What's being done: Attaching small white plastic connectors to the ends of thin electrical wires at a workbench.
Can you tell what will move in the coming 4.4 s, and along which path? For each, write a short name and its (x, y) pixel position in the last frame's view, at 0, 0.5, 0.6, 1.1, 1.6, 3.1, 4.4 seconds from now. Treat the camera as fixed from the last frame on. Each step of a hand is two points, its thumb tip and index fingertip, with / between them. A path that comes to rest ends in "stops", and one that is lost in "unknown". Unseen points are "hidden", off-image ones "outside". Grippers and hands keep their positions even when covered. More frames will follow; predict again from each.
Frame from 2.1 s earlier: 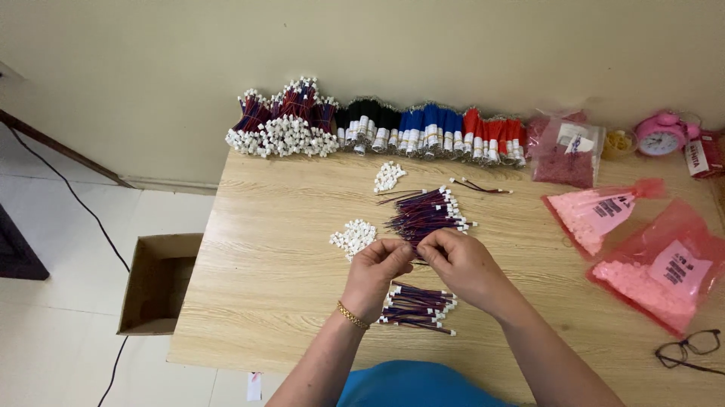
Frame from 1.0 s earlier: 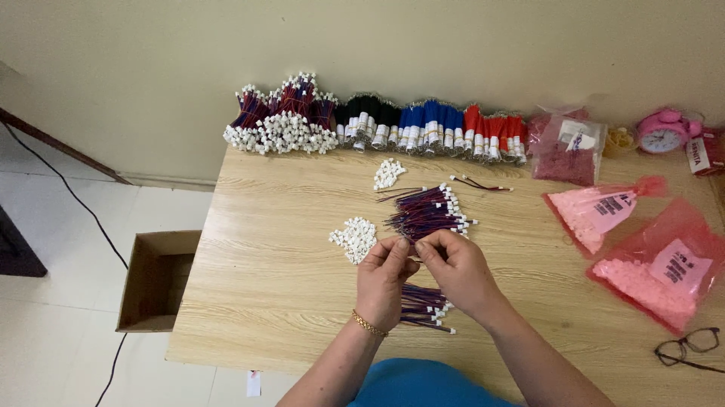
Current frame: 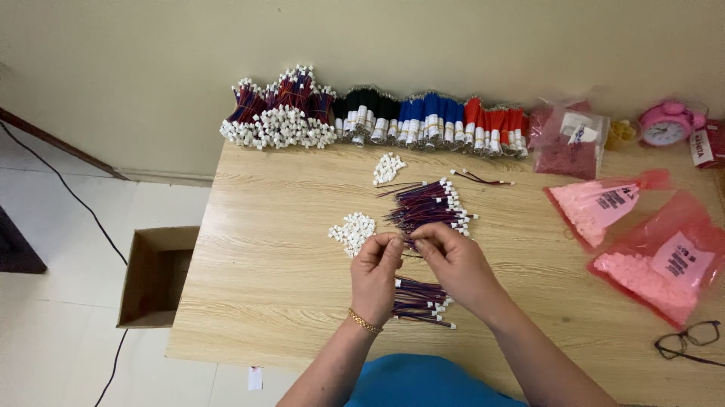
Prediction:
small white plastic connector: hidden hidden hidden hidden hidden (387, 256) (403, 259)
left hand: (398, 239)/(400, 241) (395, 242)/(401, 247) (393, 244)/(400, 249) (394, 246)/(398, 252) (381, 248)/(387, 248) (382, 258)/(385, 247) (398, 259)/(403, 253)
right hand: (418, 242)/(411, 235) (412, 248)/(413, 250) (416, 245)/(414, 250) (409, 252)/(409, 257) (412, 256)/(413, 256) (414, 263)/(415, 269) (417, 261)/(423, 269)

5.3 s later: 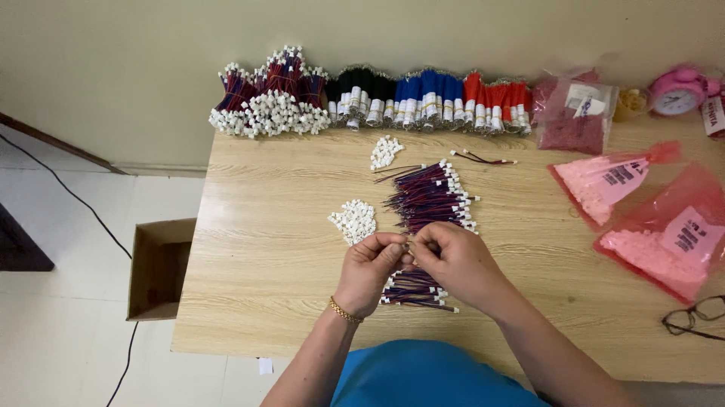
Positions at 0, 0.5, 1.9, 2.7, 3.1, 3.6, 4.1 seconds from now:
red and blue wire pair with white plug: (412, 250) (410, 248) (411, 245) (420, 265) stops
small white plastic connector: (404, 245) (403, 244) (403, 238) (392, 261) stops
red and blue wire pair with white plug: (399, 174) (399, 174) (399, 174) (400, 164) (396, 156) (406, 189) (419, 221)
left hand: (400, 245)/(405, 240) (399, 242)/(404, 237) (398, 239)/(403, 232) (388, 269)/(388, 266) (373, 266)/(375, 260) (404, 200)/(396, 173) (398, 229)/(402, 231)
right hand: (414, 248)/(419, 254) (412, 245)/(413, 251) (413, 239)/(422, 246) (423, 157)/(425, 157) (413, 163)/(425, 170) (420, 197)/(420, 182) (447, 214)/(447, 194)

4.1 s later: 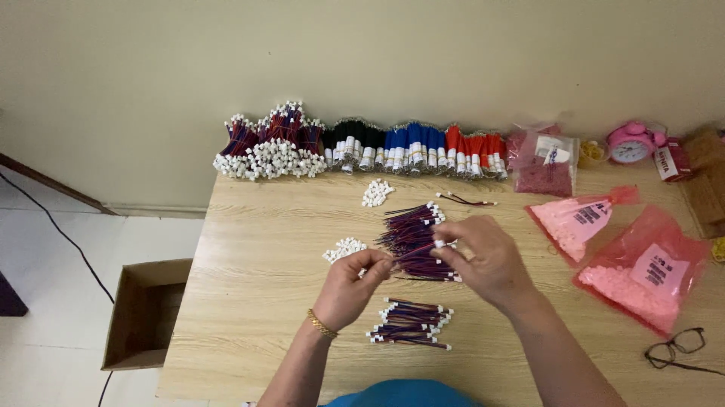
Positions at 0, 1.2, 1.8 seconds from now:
red and blue wire pair with white plug: (412, 253) (402, 274) (396, 269)
left hand: (392, 264)/(396, 266) (378, 260)/(390, 266) (389, 267)/(391, 270)
right hand: (437, 248)/(436, 229) (414, 264)/(413, 269) (406, 264)/(400, 259)

